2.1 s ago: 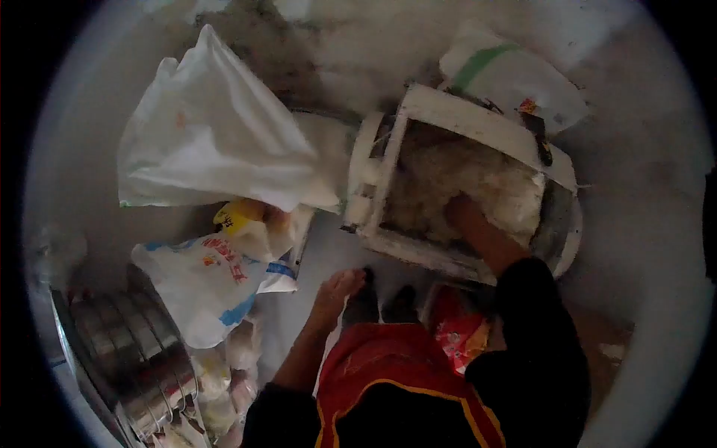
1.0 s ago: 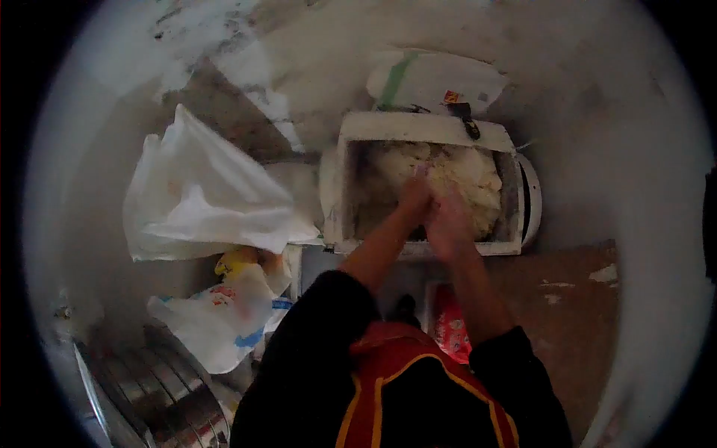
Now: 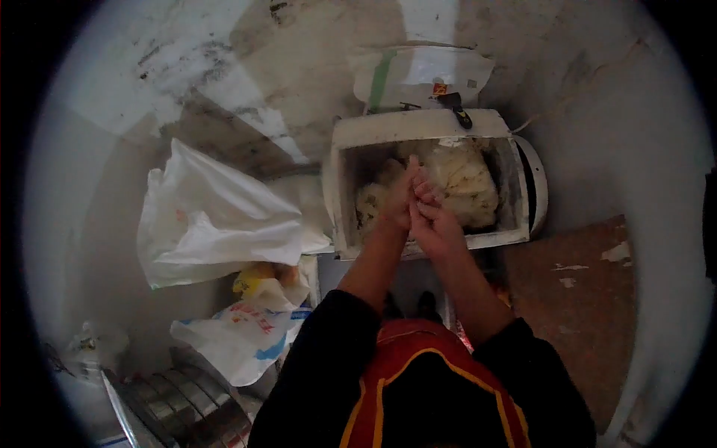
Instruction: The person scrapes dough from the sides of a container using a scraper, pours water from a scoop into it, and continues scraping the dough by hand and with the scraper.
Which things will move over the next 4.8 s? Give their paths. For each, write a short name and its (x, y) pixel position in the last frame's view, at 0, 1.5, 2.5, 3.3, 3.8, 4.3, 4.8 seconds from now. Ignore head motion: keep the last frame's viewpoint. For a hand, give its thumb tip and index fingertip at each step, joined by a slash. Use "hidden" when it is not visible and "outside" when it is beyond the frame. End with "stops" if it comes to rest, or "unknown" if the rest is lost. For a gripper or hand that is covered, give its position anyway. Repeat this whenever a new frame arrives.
black-handled metal scraper: (457, 109) (457, 109) (457, 109) (457, 109) (457, 109) (464, 110) (475, 106)
left hand: (417, 159)/(417, 179) (453, 221)/(447, 195) (351, 187)/(350, 176) (382, 217)/(381, 210) (357, 231)/(339, 218) (352, 213)/(336, 205) (354, 214)/(338, 206)
right hand: (418, 208)/(412, 189) (444, 170)/(438, 186) (410, 213)/(409, 202) (431, 252)/(419, 236) (516, 194)/(522, 180) (474, 128)/(477, 111) (479, 120)/(482, 114)

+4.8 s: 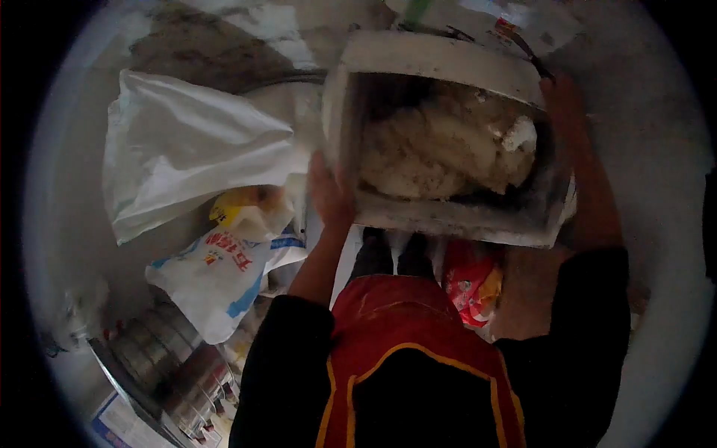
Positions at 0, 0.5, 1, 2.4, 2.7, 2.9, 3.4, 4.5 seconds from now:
black-handled metal scraper: (533, 59) (511, 221) (474, 204) hidden (430, 177) (481, 208) (516, 211) (487, 196)
left hand: (338, 168)/(319, 153) (341, 165)/(321, 152) (344, 169)/(325, 155) (343, 171)/(335, 157) (343, 172)/(336, 160) (344, 171)/(336, 160) (345, 169)/(338, 161) (356, 172)/(346, 167)
right hand: (541, 85)/(545, 78) (534, 214)/(531, 212) (489, 197)/(492, 200) (380, 190)/(387, 188) (453, 192)/(457, 186) (497, 210)/(504, 210) (531, 216)/(533, 209) (502, 203)/(502, 198)

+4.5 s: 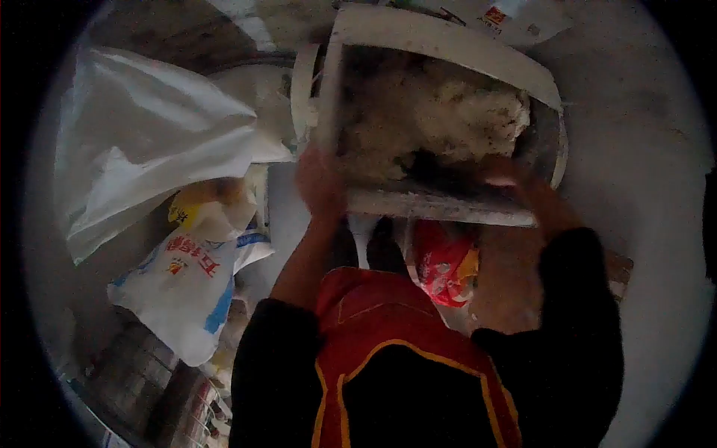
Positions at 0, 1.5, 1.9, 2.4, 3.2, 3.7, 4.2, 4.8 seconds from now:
black-handled metal scraper: (462, 175) hidden (363, 184) (349, 185) (374, 161) (358, 158) (356, 181) (342, 174)
left hand: (330, 156)/(319, 151) (328, 164)/(324, 149) (319, 161)/(309, 141) (320, 174)/(309, 153) (334, 176)/(319, 158) (325, 175)/(310, 159) stops
right hand: (477, 182)/(476, 176) (367, 175)/(371, 168) (380, 196)/(383, 192) (357, 202)/(358, 190) (383, 181)/(379, 151) (362, 173)/(369, 157) (360, 183)/(361, 164) (346, 182)/(348, 180)

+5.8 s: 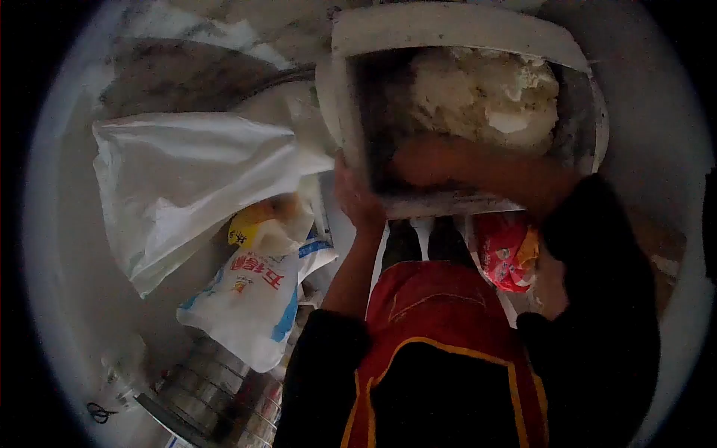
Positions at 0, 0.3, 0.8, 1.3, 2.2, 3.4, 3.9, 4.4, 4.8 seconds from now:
black-handled metal scraper: (387, 168) (389, 170) (393, 174) (487, 180) (573, 169) (576, 164) (577, 149) (568, 109) (579, 119)
left hand: (350, 172)/(340, 154) (357, 175)/(347, 157) (353, 172)/(343, 152) (355, 172)/(342, 155) (366, 177)/(347, 159) (351, 174)/(341, 158) (374, 174)/(360, 158) (364, 174)/(353, 161) (360, 176)/(348, 160)
right hand: (409, 174)/(407, 171) (401, 174)/(398, 170) (407, 182)/(416, 181) (503, 181)/(499, 172) (572, 177)/(575, 167) (596, 189)/(592, 184) (586, 171)/(586, 169) (582, 143)/(582, 141) (587, 146)/(584, 141)

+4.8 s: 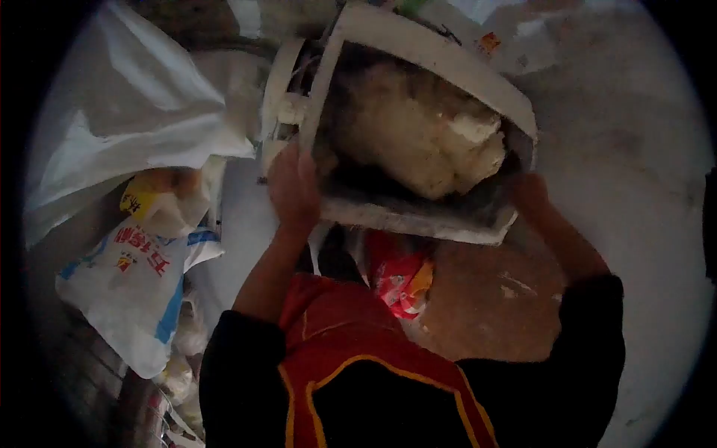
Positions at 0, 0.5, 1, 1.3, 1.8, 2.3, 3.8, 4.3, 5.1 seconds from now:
black-handled metal scraper: (511, 168) (480, 195) (479, 190) (481, 187) (485, 182) (488, 177) (504, 205) (514, 203) (480, 243)
left hand: (308, 157)/(298, 138) (310, 156)/(301, 142) (304, 156)/(296, 137) (301, 154)/(293, 135) (302, 161)/(296, 145) (309, 158)/(303, 145) (305, 154)/(300, 139) (306, 154)/(299, 141) (414, 228)/(416, 203)
right hand: (511, 191)/(510, 186) (490, 223)/(487, 218) (482, 206)/(472, 196) (463, 201)/(458, 195) (482, 203)/(480, 201) (491, 201)/(493, 202) (509, 227)/(509, 226) (525, 222)/(527, 217) (482, 241)/(475, 243)

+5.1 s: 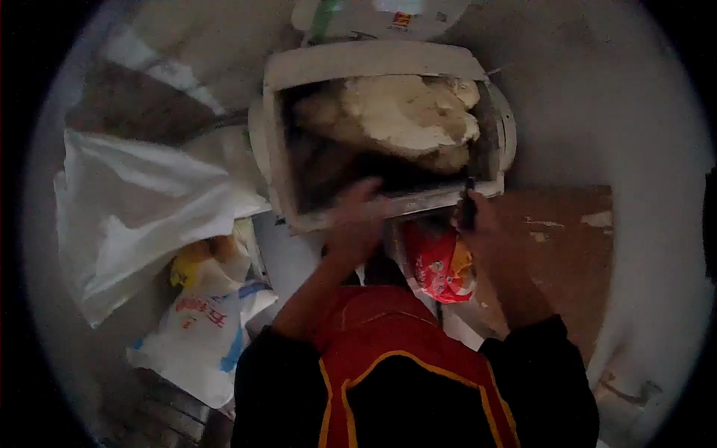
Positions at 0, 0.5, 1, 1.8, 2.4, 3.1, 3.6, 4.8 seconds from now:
black-handled metal scraper: (468, 196) (459, 158) (469, 159) (460, 167) (469, 149) (487, 148) (468, 130) (450, 158)
left hand: (379, 207)/(374, 186) (449, 183)/(441, 183) (467, 172)/(448, 176) (460, 169)/(447, 175) (468, 159)/(455, 156) (485, 161)/(469, 157) (459, 154)/(452, 148) (451, 181)/(444, 186)
right hand: (470, 193)/(465, 198) (466, 226)/(469, 204) (515, 267)/(511, 261) (516, 271)/(513, 266) (516, 265)/(516, 257) (520, 273)/(522, 263) (518, 274)/(520, 262) (515, 258)/(512, 249)

